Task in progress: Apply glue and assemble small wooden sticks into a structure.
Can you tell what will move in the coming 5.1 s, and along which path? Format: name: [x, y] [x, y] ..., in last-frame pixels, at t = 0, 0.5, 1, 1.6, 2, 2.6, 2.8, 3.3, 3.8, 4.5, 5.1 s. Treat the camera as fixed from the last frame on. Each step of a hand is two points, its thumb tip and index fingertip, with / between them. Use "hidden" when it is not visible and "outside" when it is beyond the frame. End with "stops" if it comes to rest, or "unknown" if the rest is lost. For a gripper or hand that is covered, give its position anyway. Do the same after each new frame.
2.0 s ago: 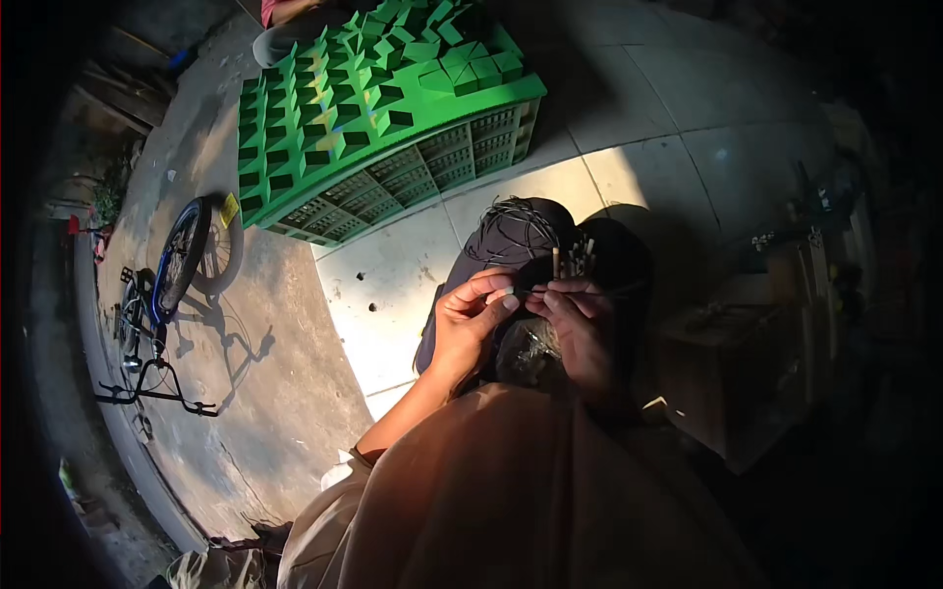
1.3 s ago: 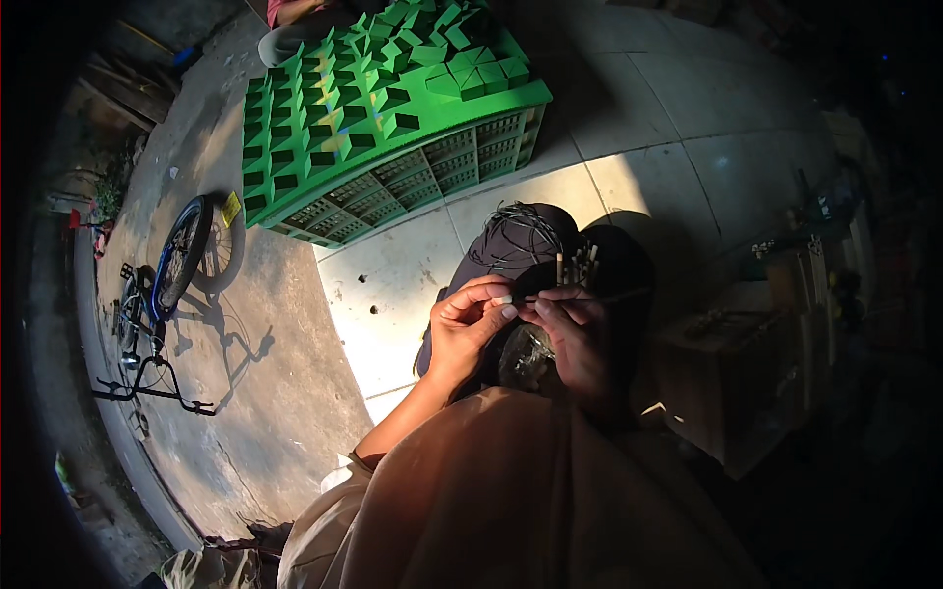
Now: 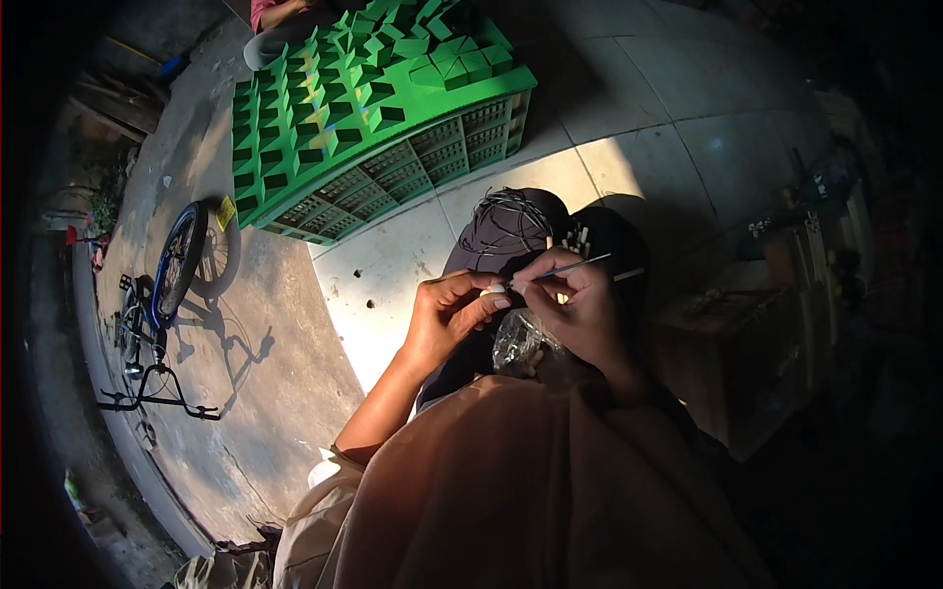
thin metal needle tool: [564, 268] [550, 263] [581, 279] [579, 286] [582, 281] [806, 469] [793, 430] [700, 272] [523, 237] [512, 236] [466, 230]
small white glue bottle: hidden hidden hidden hidden hidden [777, 403] [769, 403] [654, 259] [478, 242] [471, 241] [449, 227]
small wooden bead: [494, 290] [491, 284] [497, 290] [504, 292] [506, 295] [476, 232] [471, 236] [458, 247] [446, 241] [447, 242] [438, 241]
left hand: [501, 297]/[502, 285] [496, 296]/[489, 286] [505, 299]/[510, 282] [511, 301]/[511, 285] [514, 303]/[514, 291] [467, 240]/[471, 232] [462, 244]/[466, 234] [458, 253]/[457, 239] [450, 248]/[444, 238] [451, 249]/[445, 238] [441, 245]/[434, 236]
right hand: [525, 286]/[523, 280] [510, 276]/[509, 274] [544, 291]/[541, 283] [540, 293]/[537, 287] [551, 292]/[547, 284] [799, 446]/[801, 448] [763, 407]/[769, 408] [657, 272]/[670, 248] [500, 249]/[497, 229] [501, 244]/[499, 226] [498, 221]/[481, 212]

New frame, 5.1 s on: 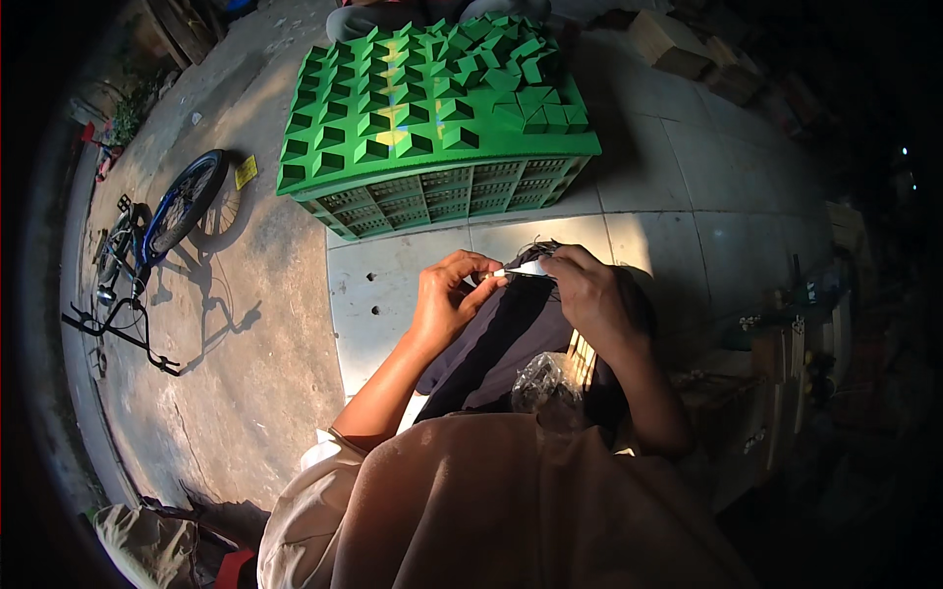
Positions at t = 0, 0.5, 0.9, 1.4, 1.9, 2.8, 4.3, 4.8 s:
thin metal needle tool: [530, 272] [516, 261] [528, 254] hidden hidden [700, 348] hidden [677, 327]
small white glue bottle: [533, 268] [520, 257] [523, 256] [758, 427] [729, 486] [741, 482] stops
small wooden bead: [498, 274] [488, 264] [488, 261] [474, 243] [477, 231] [501, 241] [473, 282] [531, 304]
wooden stick: [634, 346] [634, 346] [634, 346] [634, 346] [634, 346] [676, 312] [802, 336] hidden
left hand: [501, 279]/[496, 269] [490, 268]/[486, 258] [489, 269]/[484, 258] [474, 248]/[470, 237] [477, 235]/[476, 221] [498, 245]/[490, 224] [469, 282]/[470, 265] [528, 313]/[532, 292]
right hand: [561, 272]/[549, 260] [553, 258]/[539, 248] [552, 261]/[544, 250] [747, 433]/[755, 434] [719, 487]/[723, 494] [683, 345]/[684, 336] [798, 350]/[797, 353] [655, 328]/[657, 322]

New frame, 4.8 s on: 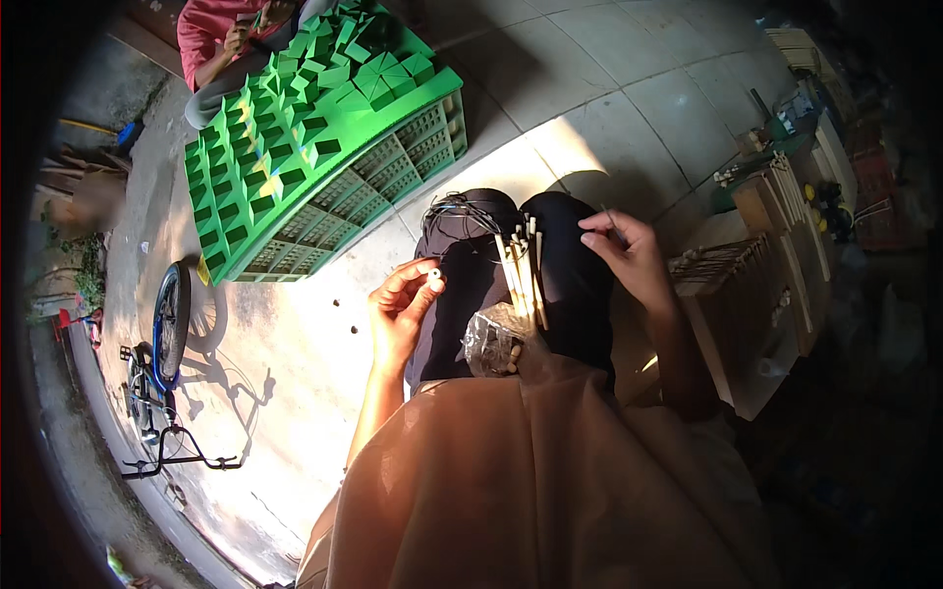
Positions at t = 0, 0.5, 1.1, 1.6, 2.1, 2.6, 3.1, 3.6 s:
thin metal needle tool: [613, 224] [545, 229] [458, 239] [457, 239] [501, 244] [493, 261] stops
left hand: [438, 284]/[432, 262] [429, 280]/[426, 263] [423, 267]/[430, 254] [433, 274]/[435, 261] [428, 272]/[431, 258] [424, 269]/[425, 254] [423, 273]/[421, 257] [425, 281]/[419, 267]
right hand: [587, 236]/[587, 229] [461, 226]/[471, 217] [458, 260]/[457, 259] [459, 258]/[461, 255] [485, 239]/[464, 244] [467, 262]/[469, 254] [460, 267]/[466, 257] [461, 269]/[465, 261]

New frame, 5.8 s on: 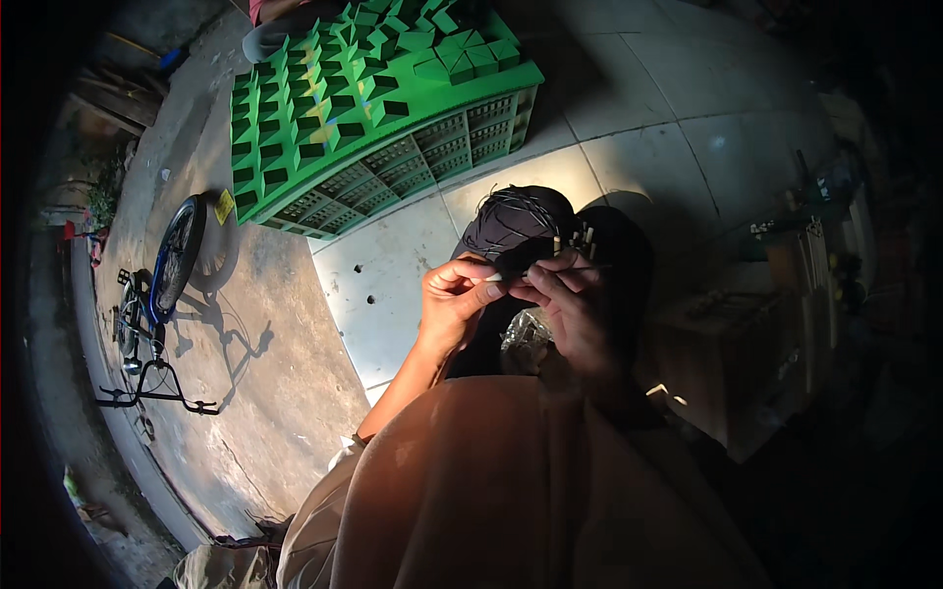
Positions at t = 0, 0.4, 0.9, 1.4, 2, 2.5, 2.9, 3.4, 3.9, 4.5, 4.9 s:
thin metal needle tool: [564, 271] [574, 274] [655, 249] [569, 269] [576, 260] [667, 255] [562, 275] [561, 276] [574, 271] [573, 274] [584, 274]
right hand: [540, 270]/[545, 262] [538, 277]/[545, 272] [593, 249]/[600, 246] [547, 266]/[553, 258] [541, 267]/[548, 261] [606, 248]/[612, 247] [545, 270]/[552, 264] [542, 272]/[547, 265] [545, 272]/[555, 267] [544, 274]/[545, 273] [554, 278]/[565, 273]

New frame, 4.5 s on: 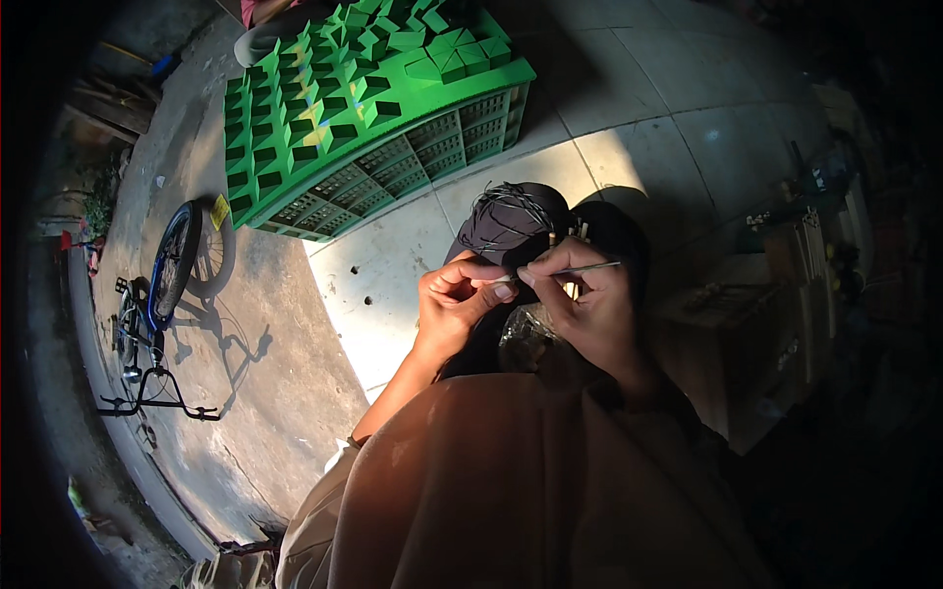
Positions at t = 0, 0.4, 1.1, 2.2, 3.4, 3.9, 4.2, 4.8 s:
thin metal needle tool: [569, 269] [580, 269] [570, 268] [568, 273] hidden [610, 267] [587, 268] [578, 273]
small wooden bead: [502, 278] [494, 276] [497, 282] [499, 282] [478, 259] [493, 268] [500, 273] [503, 279]
left hand: [503, 285]/[501, 275] [492, 281]/[497, 267] [499, 291]/[499, 279] [495, 287]/[498, 275] [478, 266]/[483, 251] [492, 273]/[501, 258] [495, 277]/[506, 261] [498, 285]/[508, 270]
right hand: [539, 270]/[541, 269] [550, 274]/[560, 268] [536, 273]/[544, 269] [537, 278]/[546, 271] [797, 338]/[779, 294] [600, 254]/[560, 269] [555, 269]/[547, 266] [537, 282]/[539, 273]

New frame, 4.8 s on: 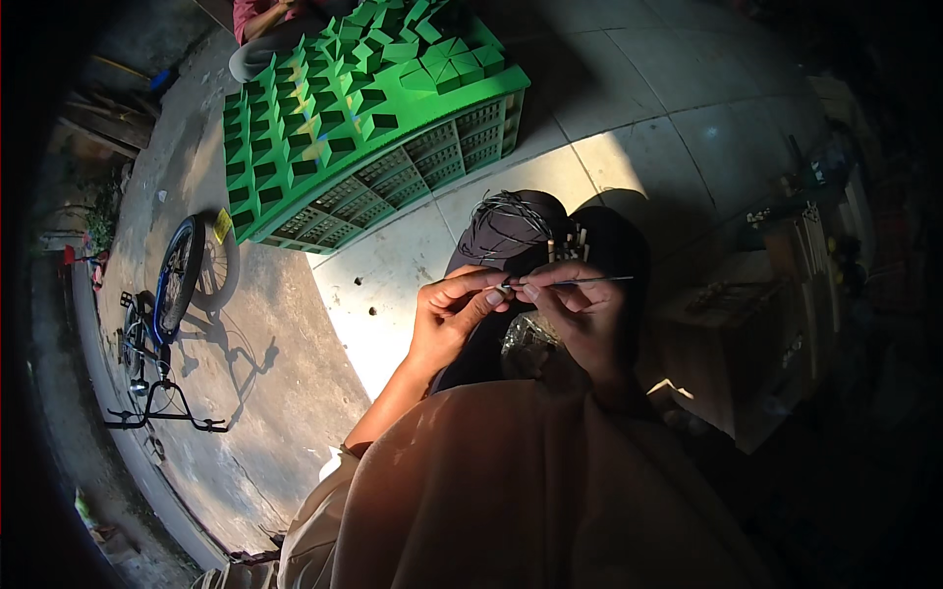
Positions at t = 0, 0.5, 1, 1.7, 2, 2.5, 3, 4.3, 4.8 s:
thin metal needle tool: [576, 280] [568, 284] [568, 277] [651, 251] [839, 449] [796, 374] [741, 305] [517, 252] [508, 255]
small white glue bottle: hidden hidden hidden hidden hidden [771, 407] [705, 277] [491, 244] [480, 238]
small wooden bead: [502, 289] [498, 294] [495, 290] [481, 279] [458, 248] [463, 248] [457, 242] [454, 251] [449, 247]
left hand: [498, 294]/[508, 279] [499, 301]/[501, 287] [497, 300]/[495, 287] [485, 288]/[482, 277] [455, 253]/[456, 241] [458, 251]/[459, 242] [454, 254]/[451, 238] stops
right hand: [537, 290]/[538, 282] [532, 294]/[529, 289] [529, 287]/[532, 280] [605, 263]/[602, 253] [835, 426]/[827, 410] [768, 407]/[777, 411] [701, 290]/[717, 275] [508, 254]/[496, 230] [507, 239]/[488, 224]

